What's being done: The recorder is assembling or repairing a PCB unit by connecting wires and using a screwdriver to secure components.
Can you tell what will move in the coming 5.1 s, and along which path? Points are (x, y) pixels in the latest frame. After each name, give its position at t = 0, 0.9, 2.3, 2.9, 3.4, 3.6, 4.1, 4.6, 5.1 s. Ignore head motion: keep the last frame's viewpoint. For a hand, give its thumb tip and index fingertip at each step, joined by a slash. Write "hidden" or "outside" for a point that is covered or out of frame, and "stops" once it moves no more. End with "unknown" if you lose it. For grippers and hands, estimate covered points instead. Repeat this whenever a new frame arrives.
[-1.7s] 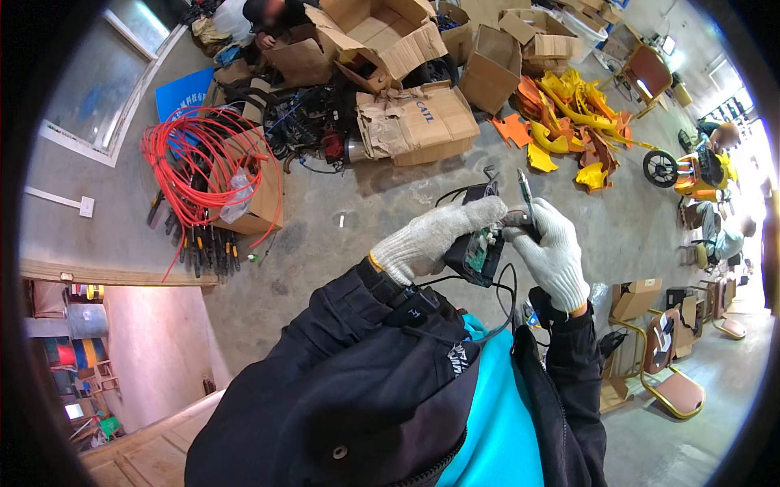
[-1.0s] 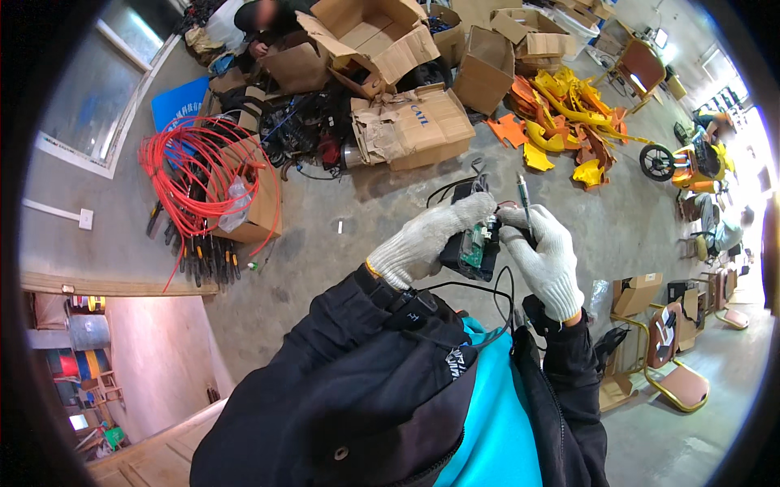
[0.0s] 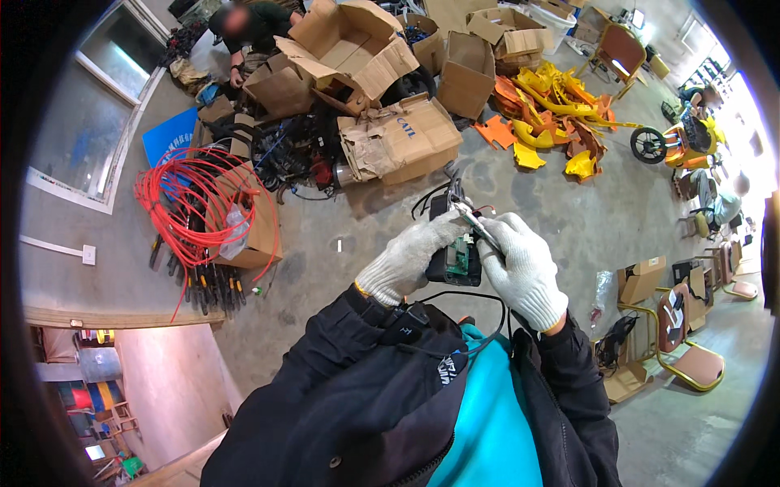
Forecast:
open black electronics box with green circuit board and cables: (456, 247) (451, 237) (444, 228) (455, 230) (450, 248) (454, 256) stops
corded soldering iron: (486, 236) (512, 229) (490, 242) (497, 242) (550, 224) (532, 216) (518, 236) (501, 249) (487, 254)
left hand: (466, 217)/(482, 213) (465, 249)/(460, 189) (456, 250)/(446, 176) (467, 242)/(464, 178) (406, 188)/(476, 198) (412, 197)/(479, 218) (435, 200)/(481, 215) stops
right hand: (486, 245)/(481, 225) (515, 243)/(505, 220) (496, 266)/(485, 208) (492, 263)/(497, 213) (519, 221)/(505, 205) (503, 227)/(486, 207) (485, 253)/(477, 236) (473, 263)/(470, 244) (471, 263)/(465, 243)

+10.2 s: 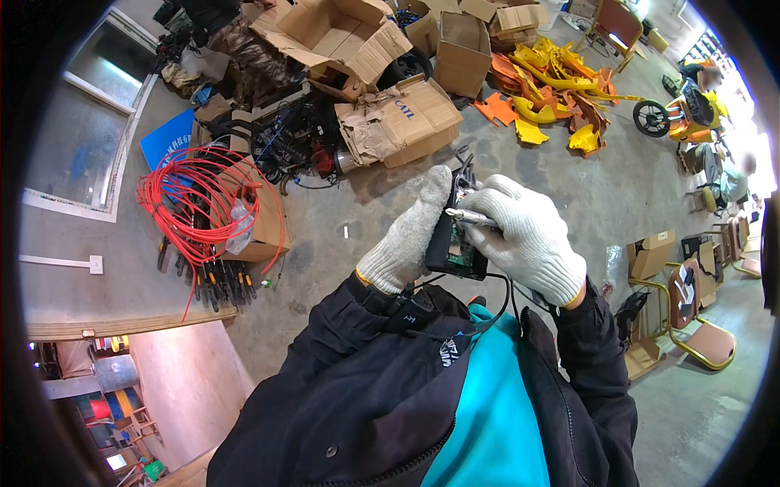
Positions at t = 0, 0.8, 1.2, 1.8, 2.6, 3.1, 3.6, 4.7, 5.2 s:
corded soldering iron: (481, 220) (480, 224) (476, 223) (490, 220) (536, 213) (529, 218) (517, 224) stops
left hand: (433, 166)/(474, 194) (433, 165)/(475, 192) (431, 164)/(473, 190) (435, 163)/(481, 188) (434, 170)/(479, 186) (431, 176)/(476, 176) (424, 197)/(461, 166) (427, 198)/(459, 166) (431, 198)/(464, 168)
right hand: (477, 229)/(471, 208) (475, 228)/(469, 209) (475, 229)/(469, 209) (477, 226)/(471, 206) (490, 224)/(486, 214) (483, 228)/(478, 214) (471, 236)/(466, 218) stops

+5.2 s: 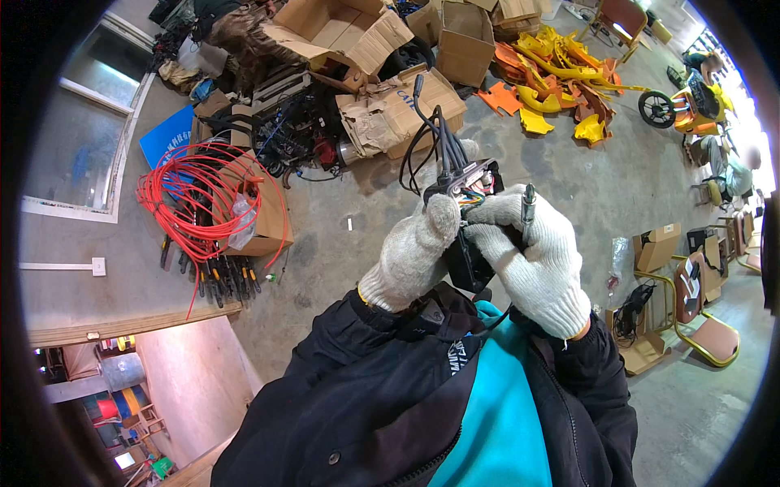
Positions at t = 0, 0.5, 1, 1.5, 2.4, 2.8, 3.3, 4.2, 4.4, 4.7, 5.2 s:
open black electronics box with green circuit board and cables: (464, 228) (466, 228) (466, 229) (467, 229) (459, 229) (465, 225) (460, 231) (452, 224) (486, 228) (512, 238) (540, 183)
corded soldering iron: (526, 218) (521, 221) (495, 242) (523, 243) (488, 251) (499, 223) (485, 206) (569, 334) (555, 363) (543, 370) (537, 366)
left hand: (437, 196)/(472, 161) (442, 198)/(470, 161) (455, 211)/(459, 182) (421, 185)/(474, 162) (430, 177)/(479, 169) (429, 166)/(487, 177) (432, 172)/(483, 185) (436, 202)/(466, 187) (483, 205)/(497, 196) (515, 214)/(524, 208) (548, 158)/(552, 170)
right hand: (480, 234)/(476, 218) (479, 236)/(478, 218) (481, 245)/(478, 222) (487, 247)/(483, 214) (480, 248)/(473, 223) (488, 232)/(487, 208) (480, 219)/(482, 199) (568, 322)/(568, 320) (557, 350)/(554, 350) (544, 359)/(540, 359) (541, 355)/(539, 355)

